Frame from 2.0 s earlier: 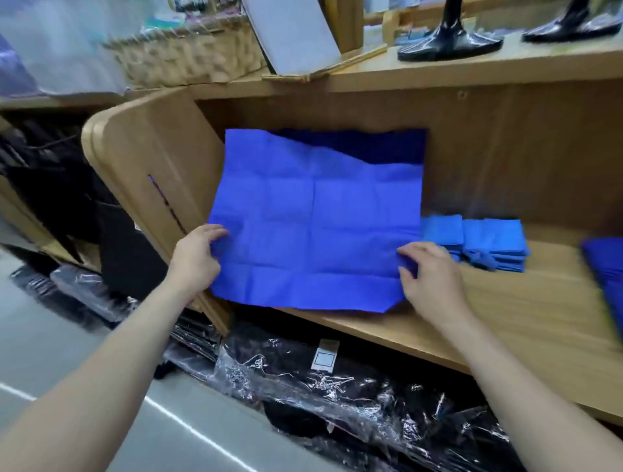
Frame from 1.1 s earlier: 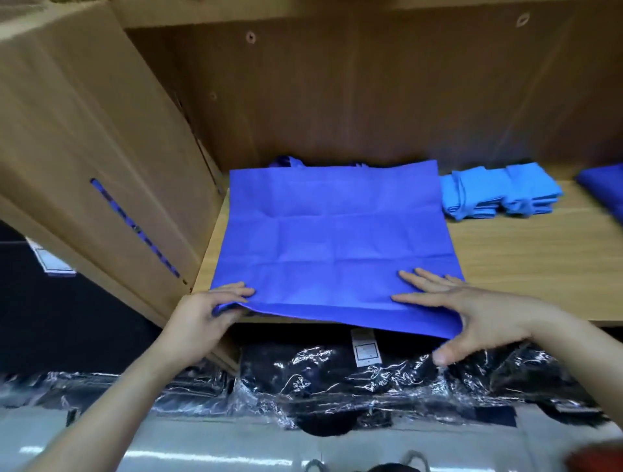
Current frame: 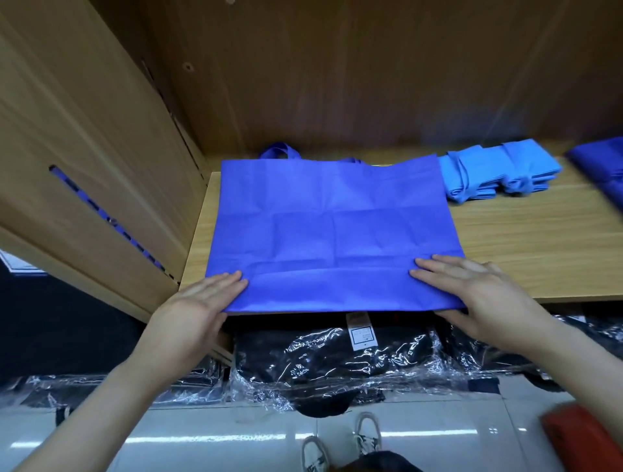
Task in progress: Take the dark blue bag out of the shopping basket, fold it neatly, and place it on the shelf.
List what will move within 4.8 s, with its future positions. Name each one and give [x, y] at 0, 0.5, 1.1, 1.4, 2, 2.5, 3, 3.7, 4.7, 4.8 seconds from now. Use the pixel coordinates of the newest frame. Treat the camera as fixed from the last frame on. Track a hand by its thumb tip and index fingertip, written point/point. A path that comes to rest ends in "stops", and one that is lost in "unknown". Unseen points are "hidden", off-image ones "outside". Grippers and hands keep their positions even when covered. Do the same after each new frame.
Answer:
dark blue tote bag: [333, 234] [337, 246] [337, 257] [336, 260] [337, 266] [340, 259] [341, 272] [341, 272] [342, 254] [342, 254]
left hand: [226, 311]/[242, 284] [216, 314]/[218, 303] [223, 264]/[205, 285] [221, 271]/[204, 288] [247, 346]/[252, 273] [205, 310]/[230, 299] [224, 281]/[206, 269] [236, 352]/[284, 290] [313, 329]/[312, 263] [326, 299]/[317, 281]
right hand: [436, 319]/[412, 274] [458, 288]/[451, 289] [452, 253]/[467, 257] [452, 244]/[469, 256] [414, 331]/[398, 266] [450, 292]/[444, 277] [451, 248]/[467, 234] [437, 243]/[462, 202] [345, 302]/[337, 294] [346, 278]/[344, 288]

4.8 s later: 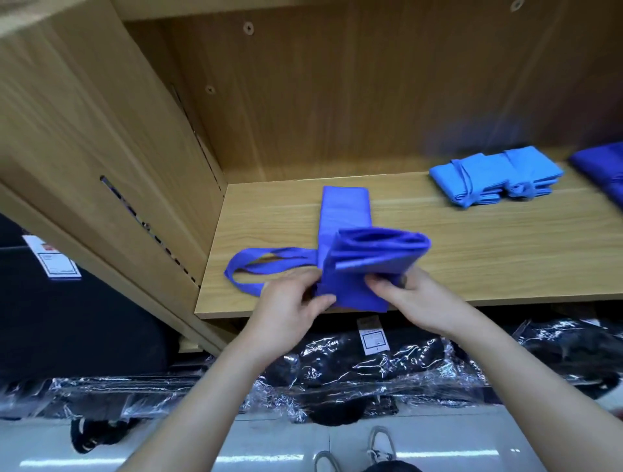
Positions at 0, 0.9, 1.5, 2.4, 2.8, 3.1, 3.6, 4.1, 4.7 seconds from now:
dark blue tote bag: [352, 255] [336, 256] [345, 256] [339, 256] [339, 258] [336, 269] [343, 260] [350, 273] [361, 269]
left hand: [339, 297]/[329, 281] [329, 294]/[322, 262] [350, 296]/[339, 266] [334, 254]/[316, 241] [340, 249]/[328, 221] [345, 268]/[330, 255] [362, 272]/[350, 241] [370, 292]/[357, 255] [364, 276]/[343, 234]
right hand: [357, 276]/[356, 287] [352, 256]/[350, 227] [354, 250]/[357, 215] [361, 262]/[376, 222] [362, 257]/[358, 224] [348, 259]/[357, 229] [337, 242]/[348, 244] [365, 222]/[367, 243] [352, 276]/[379, 257]

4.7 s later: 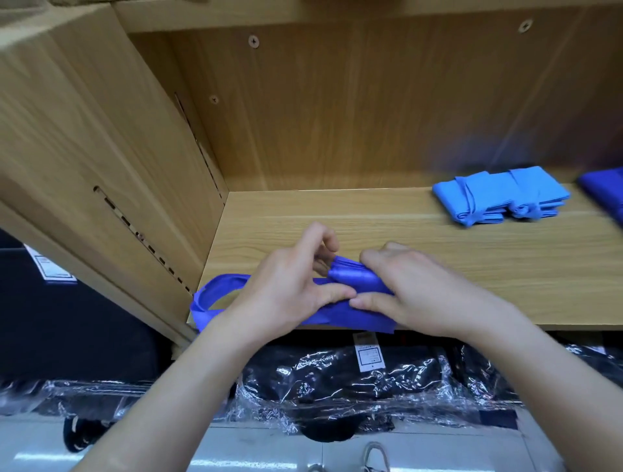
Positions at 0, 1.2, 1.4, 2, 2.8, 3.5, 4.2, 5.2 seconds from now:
dark blue tote bag: [354, 290] [375, 284] [376, 282] [363, 275] [346, 278] [333, 288] [326, 291] [349, 280]
left hand: [358, 297]/[338, 254] [300, 266]/[337, 209] [310, 263]/[319, 209] [339, 286]/[341, 262] [338, 291]/[327, 259] [329, 280]/[323, 277] [327, 250]/[303, 226] [352, 260]/[343, 231]
right hand: [346, 296]/[374, 278] [372, 271]/[368, 264] [376, 272]/[373, 264] [359, 270]/[358, 229] [346, 269]/[338, 249] [353, 293]/[339, 276] [333, 282]/[318, 270] [339, 250]/[344, 232]

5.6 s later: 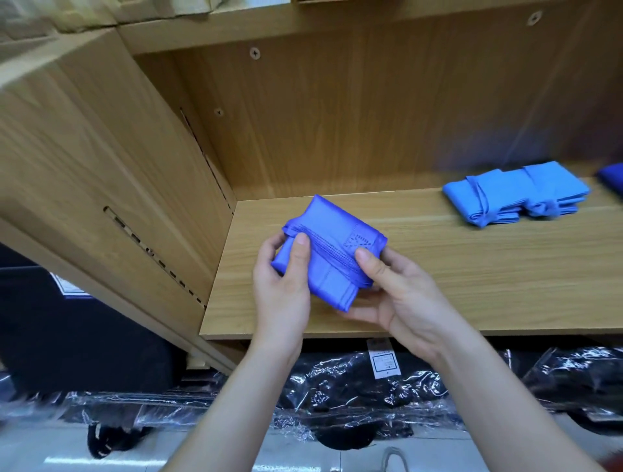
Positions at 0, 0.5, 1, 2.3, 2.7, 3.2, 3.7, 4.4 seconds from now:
dark blue tote bag: [329, 253] [357, 282] [497, 303] outside outside outside outside outside
left hand: [304, 233]/[301, 234] [342, 277]/[345, 266] [469, 297]/[459, 267] outside outside outside outside outside
right hand: [356, 259]/[337, 248] [383, 258]/[359, 253] [530, 300]/[527, 260] outside outside outside outside outside

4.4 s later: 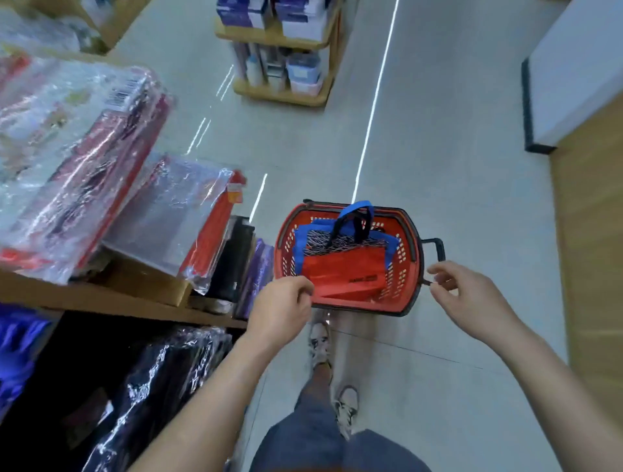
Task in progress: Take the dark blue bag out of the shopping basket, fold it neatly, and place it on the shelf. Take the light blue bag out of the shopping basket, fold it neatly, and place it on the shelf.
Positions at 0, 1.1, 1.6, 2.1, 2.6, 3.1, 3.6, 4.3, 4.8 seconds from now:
light blue tote bag: [346, 230] [346, 230] [335, 215] [371, 140] [461, 89] [480, 101] [296, 451] hidden hidden
left hand: [302, 291]/[315, 287] [333, 247]/[335, 243] [318, 230]/[317, 231] [349, 162]/[350, 165] [341, 220]/[371, 165] [386, 154]/[377, 168] [247, 418]/[215, 393] unknown
right hand: [432, 288]/[423, 280] [361, 238]/[370, 223] [374, 225]/[368, 215] [341, 209]/[369, 168] [500, 100]/[489, 88] [508, 128]/[474, 68] [288, 272]/[276, 261] unknown

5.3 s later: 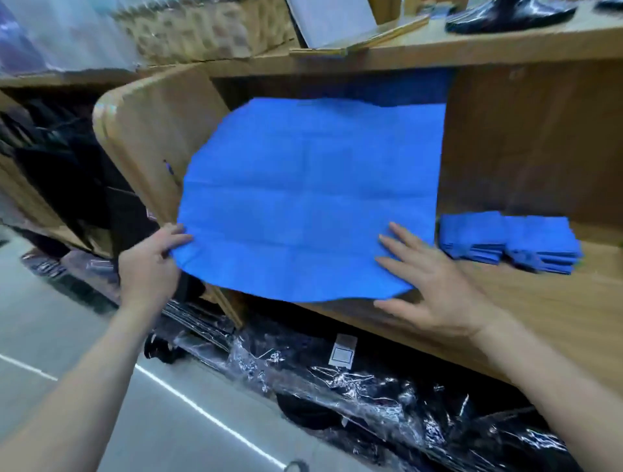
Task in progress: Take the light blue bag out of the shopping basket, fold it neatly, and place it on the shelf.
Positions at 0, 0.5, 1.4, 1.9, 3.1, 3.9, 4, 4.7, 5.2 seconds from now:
light blue tote bag: [311, 200] [309, 242] [325, 232] [325, 234] [314, 251] [321, 259] stops
left hand: [174, 253]/[184, 238] [262, 265]/[282, 244] [240, 258]/[242, 255] [244, 253]/[241, 236] [225, 271]/[227, 270] [247, 243]/[228, 258] [248, 244]/[227, 258] [232, 282]/[254, 258] [242, 241]/[237, 237]
right hand: [372, 296]/[374, 259] [342, 297]/[360, 266] [377, 307]/[385, 296] [401, 292]/[412, 285] [390, 327]/[386, 303] [417, 285]/[428, 286] [417, 286]/[434, 273] [367, 325]/[376, 280] [405, 270]/[411, 266]

